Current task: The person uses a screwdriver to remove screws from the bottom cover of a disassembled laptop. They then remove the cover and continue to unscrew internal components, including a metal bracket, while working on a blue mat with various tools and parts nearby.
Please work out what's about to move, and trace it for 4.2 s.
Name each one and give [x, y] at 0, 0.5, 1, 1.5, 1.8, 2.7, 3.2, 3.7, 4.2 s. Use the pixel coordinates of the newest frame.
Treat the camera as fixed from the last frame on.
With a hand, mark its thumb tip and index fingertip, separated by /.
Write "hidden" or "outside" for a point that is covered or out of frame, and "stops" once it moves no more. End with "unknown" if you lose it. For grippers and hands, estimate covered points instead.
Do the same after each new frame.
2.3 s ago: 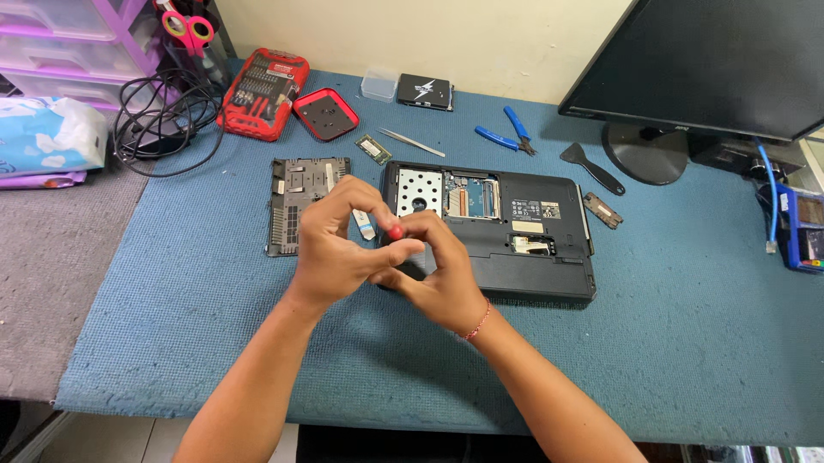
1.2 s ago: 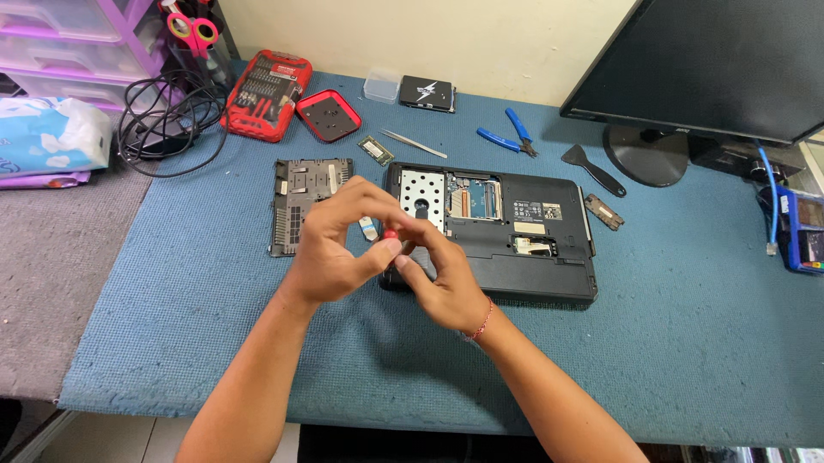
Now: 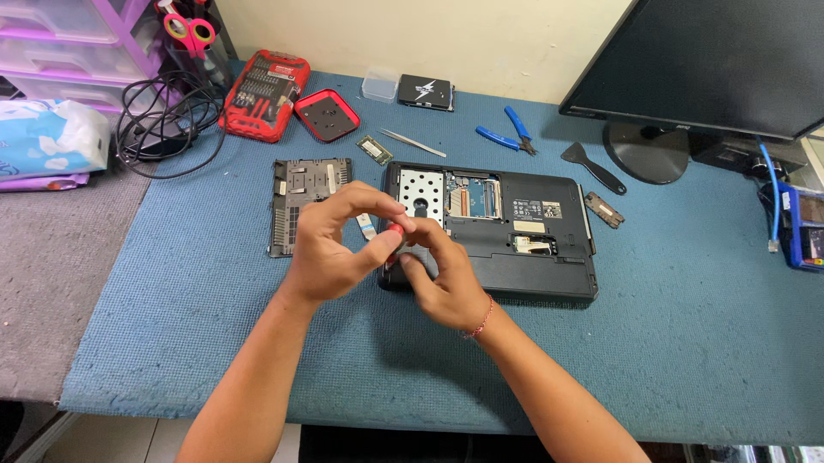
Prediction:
red and black screwdriver: [393, 244] [391, 238] [398, 234] [393, 232] [406, 228] [503, 193] [478, 205] [490, 206] [604, 211]
left hand: [405, 234]/[403, 213] [429, 255]/[404, 226] [406, 238]/[391, 207] [405, 231]/[398, 196] [415, 236]/[402, 196] [407, 214]/[404, 212] [421, 226]/[420, 200] [449, 236]/[438, 199] [511, 295]/[514, 254]
right hand: [402, 250]/[394, 228] [371, 276]/[381, 241] [382, 257]/[385, 227] [383, 260]/[382, 231] [393, 248]/[395, 228] [490, 196]/[506, 169] [468, 210]/[481, 189] [479, 215]/[497, 194] [598, 209]/[621, 206]

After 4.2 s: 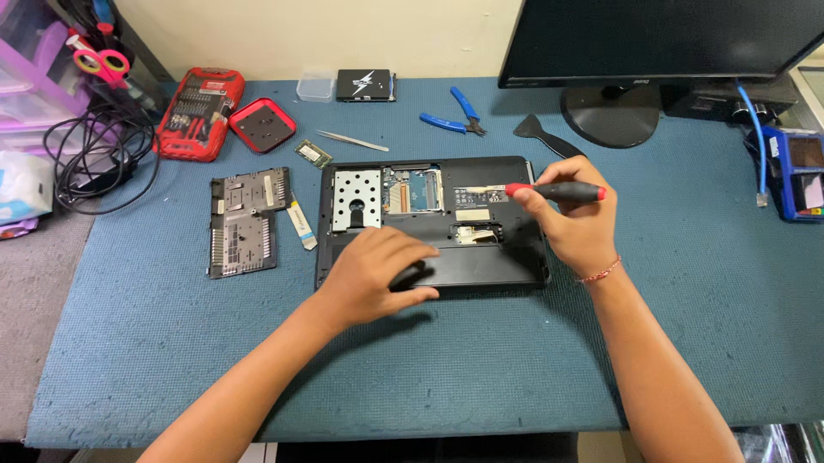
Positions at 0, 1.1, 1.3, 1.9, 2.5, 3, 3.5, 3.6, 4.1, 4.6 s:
red and black screwdriver: [530, 190] [560, 176] [560, 174] [560, 175] [550, 181] [554, 184] [544, 181] stops
left hand: [439, 293]/[437, 249] [514, 294]/[541, 251] [513, 293]/[538, 251] [525, 280]/[535, 242] [523, 282]/[526, 246] [524, 286]/[523, 248] [518, 284]/[524, 253] [512, 284]/[518, 259] [483, 288]/[485, 250] [482, 294]/[486, 242]
right hand: [522, 189]/[549, 182] [547, 191]/[547, 189] [547, 190]/[546, 187] [548, 188]/[546, 187] [528, 228]/[545, 203] [536, 243]/[547, 203] [522, 240]/[539, 196] [520, 241]/[536, 196] [512, 244]/[527, 205] [517, 246]/[532, 207]

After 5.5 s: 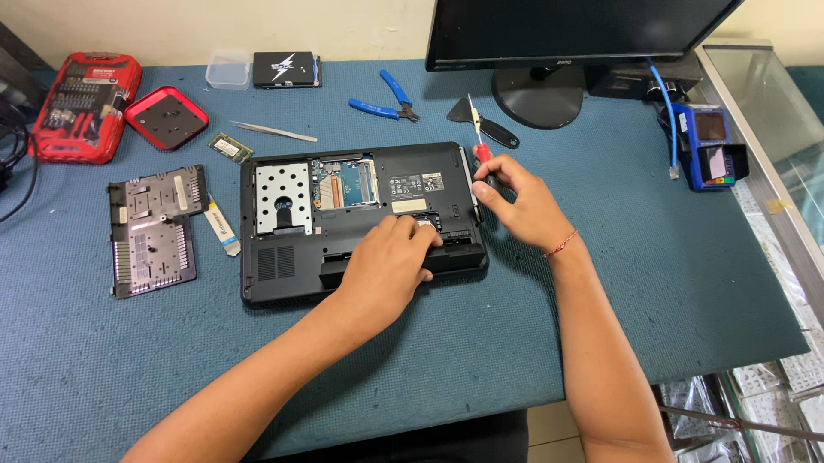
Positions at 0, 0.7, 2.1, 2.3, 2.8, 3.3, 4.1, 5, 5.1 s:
red and black screwdriver: [485, 157] [486, 153] [511, 163] [551, 139] [648, 135] [644, 144] [618, 155] [562, 135] [516, 147]
black laptop battery: [400, 264] [401, 266] [432, 210] [465, 178] [566, 166] [571, 193] [559, 197] stops
left hand: [425, 274]/[430, 243] [417, 274]/[427, 252] [386, 231]/[383, 192] [420, 199]/[417, 170] [527, 235]/[535, 153] [556, 259]/[542, 193] [540, 245]/[559, 179] [363, 176]/[361, 190] [335, 182]/[330, 196]
right hand: [475, 186]/[477, 174] [490, 175]/[472, 167] [485, 218]/[480, 195] [523, 163]/[519, 144] [635, 126]/[627, 116] [604, 144]/[603, 138] [583, 158]/[582, 154] [541, 162]/[528, 143] [506, 176]/[491, 154]

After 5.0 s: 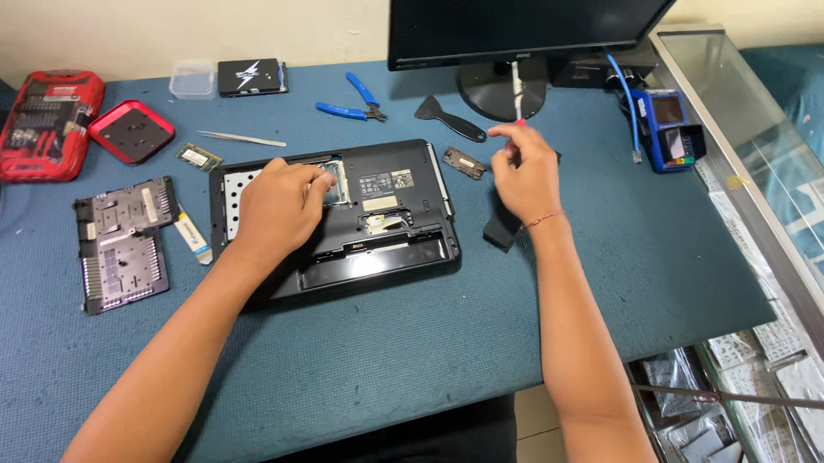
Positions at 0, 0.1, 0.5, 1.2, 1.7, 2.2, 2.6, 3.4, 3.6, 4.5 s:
red and black screwdriver: [520, 125] [476, 139] [437, 165] [451, 150] [463, 146] [488, 139] [497, 135] [499, 133] [501, 131] [485, 151]
black laptop: [335, 221] [335, 221] [335, 221] [331, 219] [335, 217] [328, 205] [332, 205] [329, 201] [333, 199] [326, 198]
left hand: [328, 177]/[327, 190] [299, 183]/[296, 198] [249, 202]/[225, 217] [227, 189]/[204, 169] [217, 186]/[183, 148] [180, 179]/[137, 135] [176, 183]/[127, 136] outside/[45, 129] [0, 203]/[46, 132] outside/[72, 133]
right hand: [502, 153]/[488, 135] [469, 168]/[453, 148] [439, 186]/[422, 194] [451, 171]/[433, 168] [458, 165]/[446, 152] [476, 154]/[474, 142] [473, 149]/[488, 134] [495, 147]/[501, 128] [499, 147]/[505, 127] [471, 156]/[484, 132]

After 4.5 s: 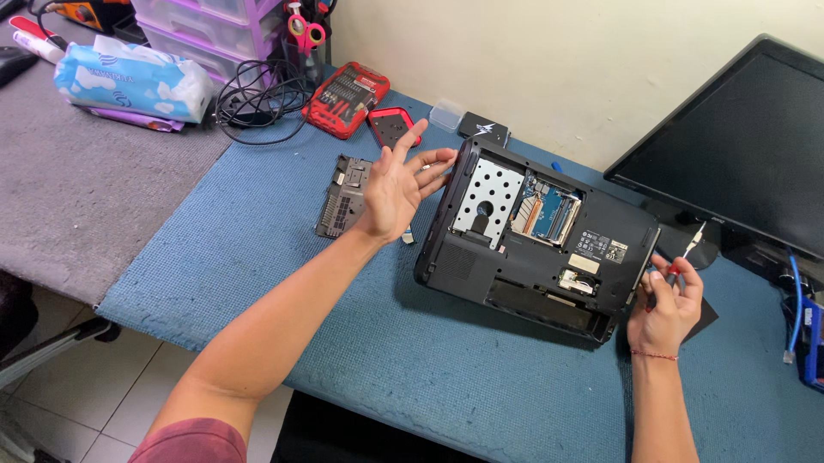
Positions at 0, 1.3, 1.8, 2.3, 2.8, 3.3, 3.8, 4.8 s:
red and black screwdriver: [671, 277] [648, 260] [635, 233] [502, 190] [473, 188] [463, 190] [460, 202] [462, 186]
black laptop: [534, 244] [522, 277] stops
left hand: [387, 148]/[424, 122] [455, 190]/[451, 171] [449, 189]/[440, 177] [440, 188]/[435, 176] [438, 188]/[442, 180] [438, 186]/[443, 180] [439, 187]/[443, 180] [469, 157]/[485, 155]
right hand: [655, 274]/[677, 261] [623, 275]/[629, 259] [609, 271]/[618, 222] [483, 199]/[488, 175] [465, 191]/[461, 189] [451, 195]/[451, 189] [437, 204]/[456, 205] [436, 207]/[459, 211]

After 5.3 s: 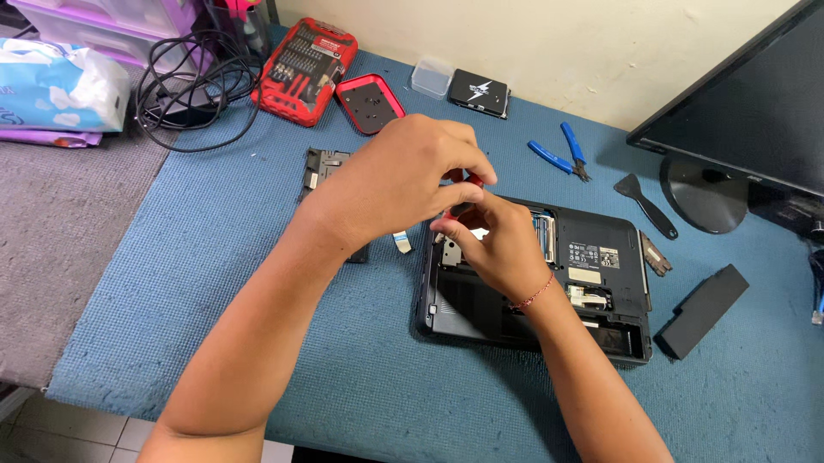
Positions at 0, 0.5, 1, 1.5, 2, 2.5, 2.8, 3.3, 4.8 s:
left hand: [480, 190]/[486, 186] [487, 198]/[455, 188] [496, 187]/[462, 183] [478, 190]/[491, 181] [489, 192]/[463, 183] [507, 192]/[466, 175] [526, 200]/[470, 169] [462, 196]/[490, 191] [523, 189]/[483, 164]
right hand: [434, 226]/[449, 220] [446, 227]/[443, 225] [437, 221]/[454, 210] [451, 221]/[458, 193] [451, 225]/[452, 208] [447, 223]/[471, 216] [448, 222]/[469, 216] [454, 220]/[461, 198] [448, 225]/[463, 194]

